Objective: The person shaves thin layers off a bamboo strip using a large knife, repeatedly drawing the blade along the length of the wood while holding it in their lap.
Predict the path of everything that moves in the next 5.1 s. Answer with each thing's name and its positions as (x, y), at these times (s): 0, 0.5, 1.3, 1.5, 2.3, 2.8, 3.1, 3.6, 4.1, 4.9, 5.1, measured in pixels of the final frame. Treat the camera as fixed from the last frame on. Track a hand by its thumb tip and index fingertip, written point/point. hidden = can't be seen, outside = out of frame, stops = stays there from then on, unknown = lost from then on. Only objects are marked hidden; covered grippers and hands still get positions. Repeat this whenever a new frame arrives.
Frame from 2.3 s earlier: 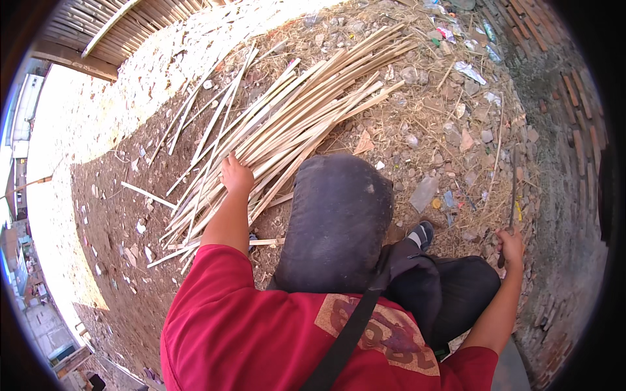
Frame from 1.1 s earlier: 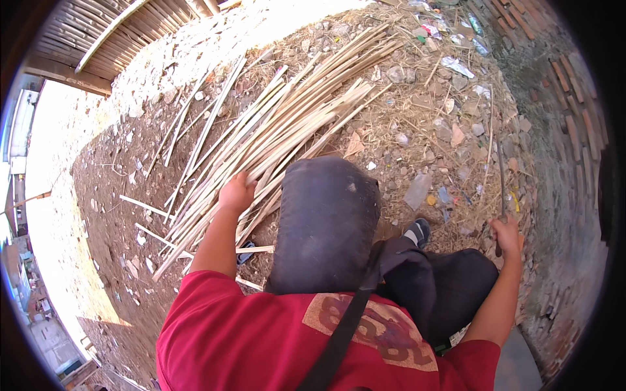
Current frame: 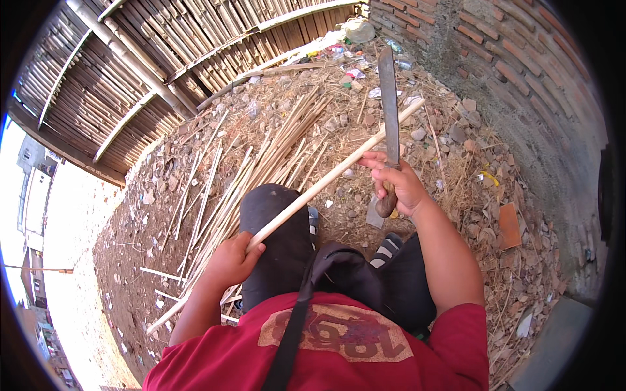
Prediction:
large knife with wooden handle: (391, 127) (405, 120) (398, 126) (399, 126) (398, 126) (394, 126) (395, 130) (394, 125) (369, 116) (361, 146) (344, 164)
long pale bamboo strip: (296, 204) (315, 208) (317, 206) (317, 206) (318, 207) (316, 210) (314, 212) (311, 212) stops
left hand: (262, 248)/(249, 249) (261, 256)/(250, 232) unknown
right hand: (375, 174)/(365, 158) (386, 164)/(378, 151) (383, 168)/(374, 154) (383, 168)/(374, 155) (381, 169)/(372, 157) (382, 171)/(371, 158) (381, 172)/(372, 160) (379, 169)/(370, 159) (383, 179)/(387, 166) (387, 184)/(388, 173) (384, 190)/(388, 182)

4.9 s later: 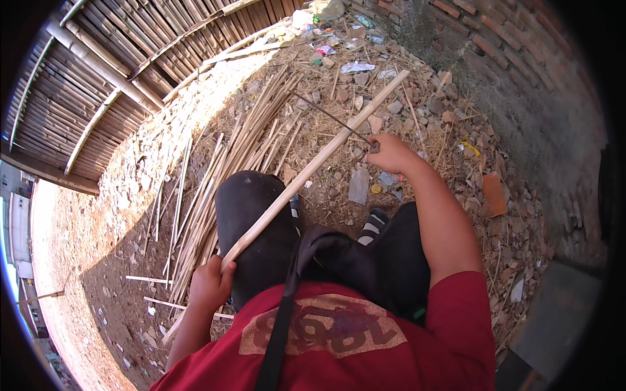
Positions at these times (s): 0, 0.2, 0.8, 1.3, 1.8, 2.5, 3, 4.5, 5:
large knife with wooden handle: (337, 121) (321, 141) (314, 136) (337, 132) (369, 98) (304, 145) (363, 96) (338, 116) (317, 139)
long pale bamboo strip: (287, 195) (289, 193) (286, 192) (290, 193) (292, 189) (281, 191) (282, 184) (281, 182) (280, 187)
left hand: (233, 263)/(220, 272) (233, 261)/(219, 269) (233, 263)/(218, 270) (233, 263)/(217, 270) (232, 260)/(219, 265) (226, 262)/(218, 268) (224, 263)/(216, 266) (222, 251)/(214, 262) (222, 252)/(211, 263)
right hand: (369, 158)/(368, 147) (367, 165)/(369, 156) (362, 170)/(362, 158) (377, 164)/(376, 151) (391, 146)/(395, 134) (358, 166)/(362, 152) (382, 146)/(385, 141) (369, 161)/(374, 155) (370, 162)/(373, 155)

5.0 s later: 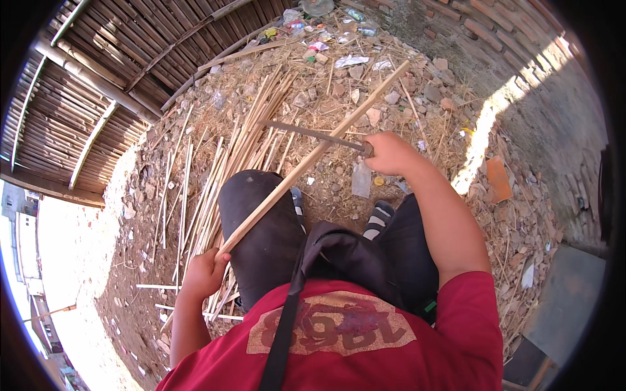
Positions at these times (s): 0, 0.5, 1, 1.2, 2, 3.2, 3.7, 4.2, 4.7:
large knife with wooden handle: (319, 136) (337, 122) (316, 130) (294, 151) (335, 124) (349, 101) (325, 123) (319, 135) (335, 104)
left hand: (229, 253)/(218, 264) (227, 251)/(220, 263) (232, 251)/(216, 257) (234, 257)/(216, 263) (230, 264)/(221, 269) (226, 257)/(214, 262) (226, 258)/(216, 263) (230, 261)/(223, 265) (240, 271)/(235, 276)
right hand: (373, 156)/(376, 149) (378, 152)/(382, 146) (363, 161)/(366, 156) (359, 157)/(360, 151) (372, 163)/(378, 157) (372, 148)/(376, 143) (361, 157)/(364, 146) (355, 164)/(362, 156) (362, 153)/(365, 144)

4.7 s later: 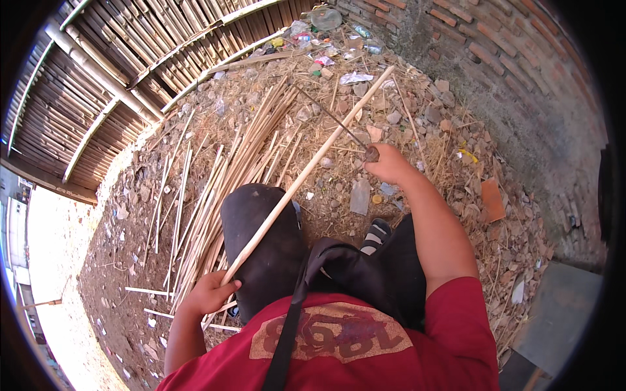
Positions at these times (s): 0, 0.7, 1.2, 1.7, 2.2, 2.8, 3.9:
large knife with wooden handle: (337, 121) (342, 123) (329, 140) (293, 184) (318, 151) (293, 171) (322, 150)
left hand: (239, 284)/(233, 289) (233, 280)/(227, 290) (232, 275)/(220, 283) (231, 267)/(217, 277) stops
right hand: (362, 171)/(364, 162) (367, 174)/(367, 164) (363, 178)/(367, 169) (355, 191)/(356, 179) (360, 189)/(362, 178) (353, 195)/(354, 177) (369, 179)/(372, 169)

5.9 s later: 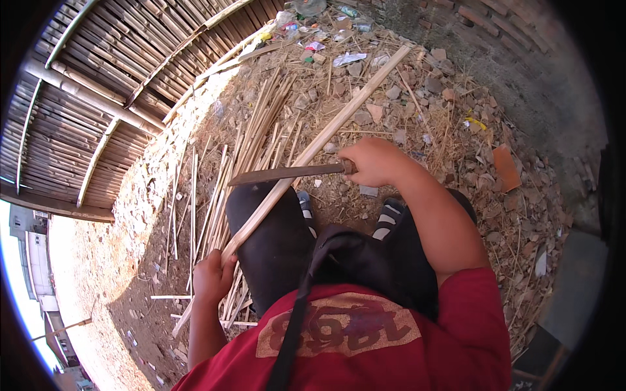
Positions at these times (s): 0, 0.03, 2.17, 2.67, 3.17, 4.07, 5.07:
large knife with wooden handle: (291, 172) (292, 173) (350, 91) (346, 85) (360, 85) (311, 150) (340, 111)
long pale bamboo strip: (286, 183) (287, 183) (305, 182) (300, 193) (311, 197) (294, 188) (296, 190)
right hand: (354, 171)/(358, 156) (353, 175)/(355, 160) (348, 142)/(341, 138) (343, 137)/(337, 132) (357, 142)/(354, 134) (368, 164)/(372, 148) (384, 141)/(386, 127)

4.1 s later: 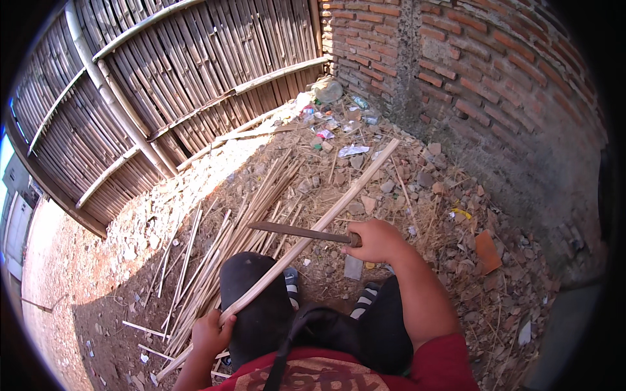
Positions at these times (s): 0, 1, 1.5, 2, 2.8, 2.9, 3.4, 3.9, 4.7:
large knife with wooden handle: (304, 233) (334, 202) (325, 215) (321, 221) (345, 196) (312, 231) (310, 228) (336, 202) (308, 240)
long pale bamboo strip: (285, 262) (286, 264) (289, 260) (277, 249) (283, 271) (288, 269) (291, 264) (284, 261) (287, 271)
left hand: (234, 318)/(219, 323) (231, 315)/(216, 322) (232, 316)/(217, 321) (222, 318)/(213, 315) (222, 314)/(215, 320) (222, 314)/(214, 319) (222, 312)/(215, 319) (221, 308)/(213, 318) (220, 306)/(209, 315)
right hand: (349, 250)/(355, 237) (367, 231)/(371, 219) (362, 238)/(364, 226) (361, 244)/(366, 237) (363, 236)/(369, 228) (356, 249)/(361, 236) (356, 249)/(363, 239) (359, 242)/(365, 239) (348, 259)/(348, 244)

